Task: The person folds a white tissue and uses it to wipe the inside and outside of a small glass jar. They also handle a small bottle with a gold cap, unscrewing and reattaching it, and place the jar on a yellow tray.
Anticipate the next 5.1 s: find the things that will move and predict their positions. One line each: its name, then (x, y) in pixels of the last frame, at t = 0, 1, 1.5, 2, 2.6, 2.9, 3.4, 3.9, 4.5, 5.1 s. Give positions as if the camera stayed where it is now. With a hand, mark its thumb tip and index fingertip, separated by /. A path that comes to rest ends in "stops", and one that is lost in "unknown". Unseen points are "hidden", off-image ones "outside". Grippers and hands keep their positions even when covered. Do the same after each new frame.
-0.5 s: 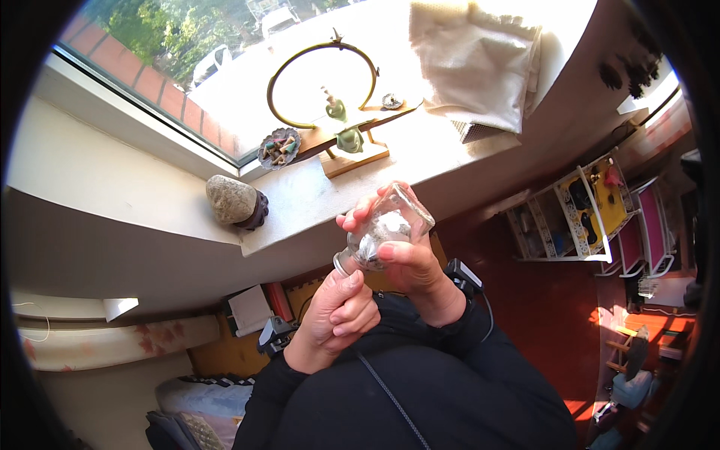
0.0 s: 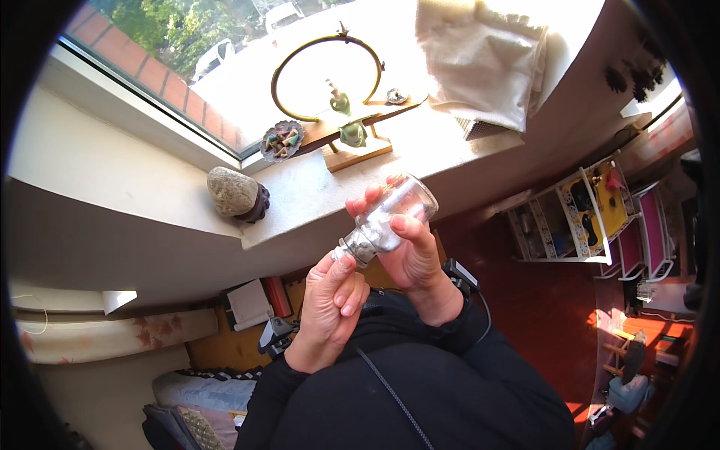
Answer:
small clear glass jar: (390, 218) (406, 262) (397, 276) (404, 276) (408, 257) (407, 255) (384, 264) (406, 257) (405, 265) (397, 245)
white tissue: (369, 237) (337, 244) (336, 259) (347, 249) (344, 254) (329, 236) (327, 254) (313, 245) (345, 237) (299, 236)
left hand: (342, 251)/(353, 257) (306, 250)/(307, 238) (325, 243)/(323, 223) (343, 244)/(347, 226) (335, 248)/(344, 230) (308, 240)/(324, 241) (314, 253)/(334, 248) (306, 235)/(300, 231) (340, 260)/(341, 238) (295, 236)/(288, 233)
right hand: (397, 219)/(390, 176) (426, 288)/(370, 223) (398, 315)/(355, 250) (401, 319)/(360, 249) (420, 286)/(361, 235) (407, 285)/(365, 229) (384, 308)/(341, 246) (399, 292)/(368, 235) (426, 290)/(368, 246) (388, 273)/(376, 202)

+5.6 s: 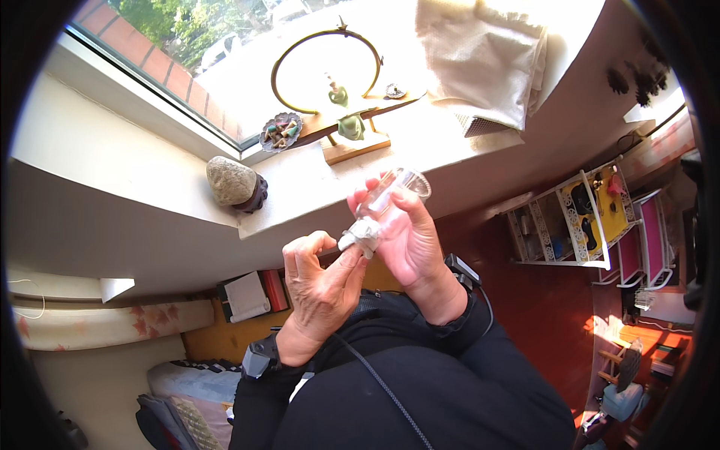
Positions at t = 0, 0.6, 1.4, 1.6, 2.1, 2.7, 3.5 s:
small clear glass jar: (388, 202) (393, 224) (386, 224) (391, 233) (381, 222) (379, 222) (386, 223)
white tissue: (361, 236) (399, 213) (381, 223) (384, 245) (375, 235) (375, 235) (389, 230)
left hand: (355, 257)/(360, 236) (355, 250)/(376, 210) (387, 255)/(400, 219) (341, 248)/(385, 293) (341, 249)/(390, 246) (354, 259)/(377, 269) (384, 260)/(395, 237)
right hand: (398, 191)/(382, 173) (389, 240)/(387, 185) (398, 202)/(398, 175) (395, 250)/(387, 166) (381, 215)/(388, 168) (410, 195)/(393, 164) (399, 197)/(397, 170)

